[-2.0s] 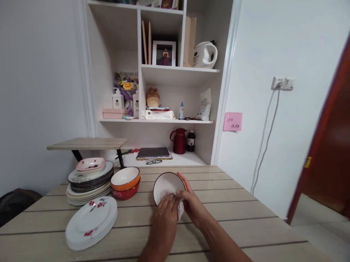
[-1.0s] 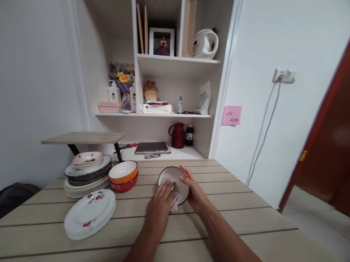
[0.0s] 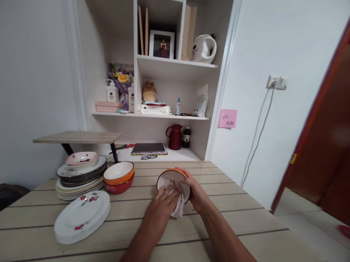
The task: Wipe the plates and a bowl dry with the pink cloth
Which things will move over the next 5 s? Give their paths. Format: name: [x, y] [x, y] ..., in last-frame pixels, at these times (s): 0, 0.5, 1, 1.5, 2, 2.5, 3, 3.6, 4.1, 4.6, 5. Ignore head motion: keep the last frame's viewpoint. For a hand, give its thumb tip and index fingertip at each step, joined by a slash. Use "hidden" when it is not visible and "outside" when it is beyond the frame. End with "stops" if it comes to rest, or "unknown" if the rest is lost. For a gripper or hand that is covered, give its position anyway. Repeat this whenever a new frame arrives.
orange bowl with white interior: [173, 186] [165, 184] [169, 185] [171, 186] [167, 186] [173, 189] [161, 183] [179, 191] [158, 189] [173, 193] [167, 190]
pink cloth: [178, 196] [171, 193] [179, 197] [176, 199] [180, 199] [174, 199] [170, 195] [180, 200] [170, 196] [172, 198] [169, 198]
left hand: [172, 201]/[181, 195] [164, 199]/[171, 190] [173, 201]/[181, 193] [170, 201]/[177, 194] [173, 203]/[180, 191] [170, 201]/[176, 194] [165, 199]/[171, 188] [177, 205]/[181, 199] [164, 203]/[172, 193] [169, 201]/[172, 196] [162, 202]/[169, 196]
right hand: [182, 181]/[177, 169] [174, 182]/[174, 171] [178, 182]/[174, 171] [181, 179]/[178, 167] [176, 181]/[174, 173] [181, 177]/[177, 171] [170, 185]/[172, 173] [181, 181]/[177, 175] [169, 183]/[167, 179] [178, 187]/[174, 174] [174, 183]/[175, 171]

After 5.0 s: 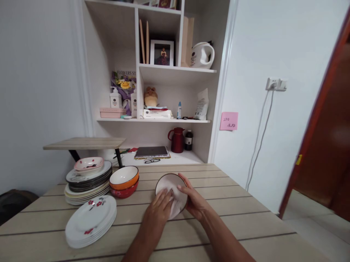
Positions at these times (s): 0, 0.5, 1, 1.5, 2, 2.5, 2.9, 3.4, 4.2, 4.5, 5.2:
orange bowl with white interior: [171, 194] [172, 194] [175, 191] [178, 188] [176, 187] [174, 190] [165, 198] [167, 197] [172, 200] [174, 201] [176, 199]
pink cloth: [173, 202] [181, 203] [174, 203] [174, 196] [174, 195] [175, 198] [169, 199] [170, 201] [174, 205] [175, 205] [176, 202]
left hand: [166, 206]/[173, 200] [180, 218]/[186, 214] [159, 208]/[170, 201] [159, 202]/[162, 199] [162, 205]/[163, 212] [169, 207]/[167, 195] [165, 203]/[168, 194] [166, 206]/[167, 189] [174, 218]/[186, 209] [174, 214]/[182, 210] [177, 215]/[183, 211]
right hand: [178, 187]/[178, 175] [181, 184]/[176, 177] [182, 185]/[179, 181] [184, 186]/[180, 183] [182, 185]/[179, 186] [180, 186]/[179, 184] [172, 194]/[170, 184] [174, 191]/[174, 185] [176, 189]/[174, 183] [178, 187]/[175, 180] [180, 189]/[175, 182]

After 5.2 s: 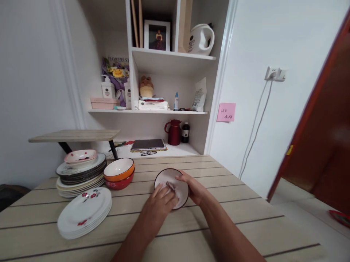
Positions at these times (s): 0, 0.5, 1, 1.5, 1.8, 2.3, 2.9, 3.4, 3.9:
orange bowl with white interior: [172, 188] [159, 182] [172, 189] [156, 182] [166, 190] [167, 185] [164, 185] [168, 188] [165, 178]
pink cloth: [172, 191] [157, 187] [171, 192] [156, 185] [168, 192] [165, 190] [168, 190] [167, 190] [165, 182]
left hand: [174, 204]/[179, 200] [166, 198]/[172, 189] [173, 204]/[177, 200] [164, 198]/[169, 188] [175, 204]/[178, 197] [169, 202]/[175, 196] [170, 202]/[176, 194] [169, 205]/[175, 198] [174, 193]/[179, 182]
right hand: [176, 179]/[171, 173] [165, 183]/[164, 175] [177, 181]/[172, 171] [165, 182]/[167, 166] [172, 181]/[168, 174] [173, 179]/[173, 163] [173, 181]/[168, 170] [175, 178]/[173, 163] [173, 174]/[172, 164]

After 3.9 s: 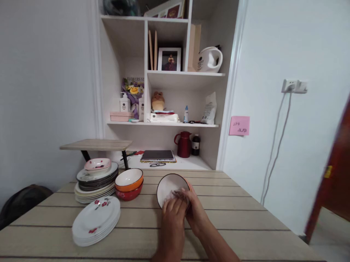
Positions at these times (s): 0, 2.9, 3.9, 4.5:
orange bowl with white interior: [173, 193] [162, 197] [166, 202] [168, 203]
pink cloth: [173, 197] [161, 198] stops
left hand: [183, 210]/[188, 199] [157, 199]/[156, 185] [164, 206]/[158, 187] [166, 203]/[161, 186]
right hand: [181, 189]/[181, 178] [170, 197]/[174, 183] [174, 199]/[170, 195] [167, 204]/[166, 191]

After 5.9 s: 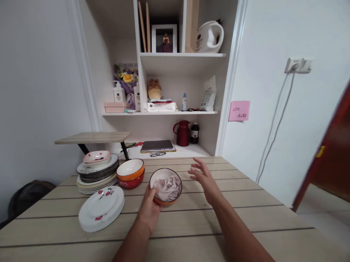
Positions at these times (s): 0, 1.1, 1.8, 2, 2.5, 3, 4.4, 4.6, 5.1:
orange bowl with white interior: [166, 187] [167, 184] [173, 190] [173, 193] [174, 193] [172, 190] [172, 191] [169, 189] [168, 186]
pink cloth: [167, 188] [168, 186] [169, 193] [174, 195] [170, 194] [170, 188] [168, 189] stops
left hand: [160, 187]/[158, 179] [163, 187]/[160, 176] [168, 193]/[171, 182] [169, 193]/[172, 180] [168, 195]/[171, 181] [167, 193]/[168, 180] [166, 189]/[169, 179] [163, 188]/[166, 179] [159, 188]/[165, 179]
right hand: [192, 169]/[190, 160] [175, 188]/[173, 181] [172, 197]/[168, 188] [179, 186]/[177, 182] [169, 195]/[166, 187] [172, 188]/[168, 187] [173, 190]/[167, 174] [181, 182]/[175, 166] [173, 184]/[167, 184]

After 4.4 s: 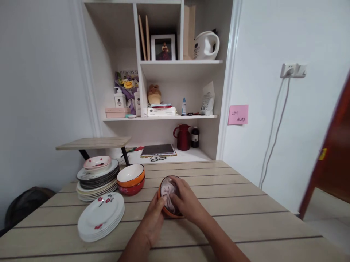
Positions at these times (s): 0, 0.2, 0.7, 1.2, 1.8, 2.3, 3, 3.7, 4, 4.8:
pink cloth: [169, 195] [169, 195] [167, 194] [171, 193] [176, 192] [174, 203] [175, 200] [180, 207] [179, 204] [180, 198]
left hand: [167, 195]/[169, 185] [163, 193]/[166, 184] [159, 193]/[165, 184] [161, 192]/[160, 185] [172, 201]/[174, 186] [171, 214]/[176, 191] [180, 213]/[185, 206] [179, 212]/[183, 209] [176, 207]/[182, 202] [176, 205]/[183, 198]
right hand: [174, 196]/[167, 179] [181, 187]/[176, 171] [174, 190]/[168, 190] [177, 187]/[174, 185] [180, 183]/[179, 179] [176, 186]/[172, 181] [179, 181]/[175, 179] [181, 182]/[178, 181] [178, 189]/[178, 178] [182, 190]/[179, 176]

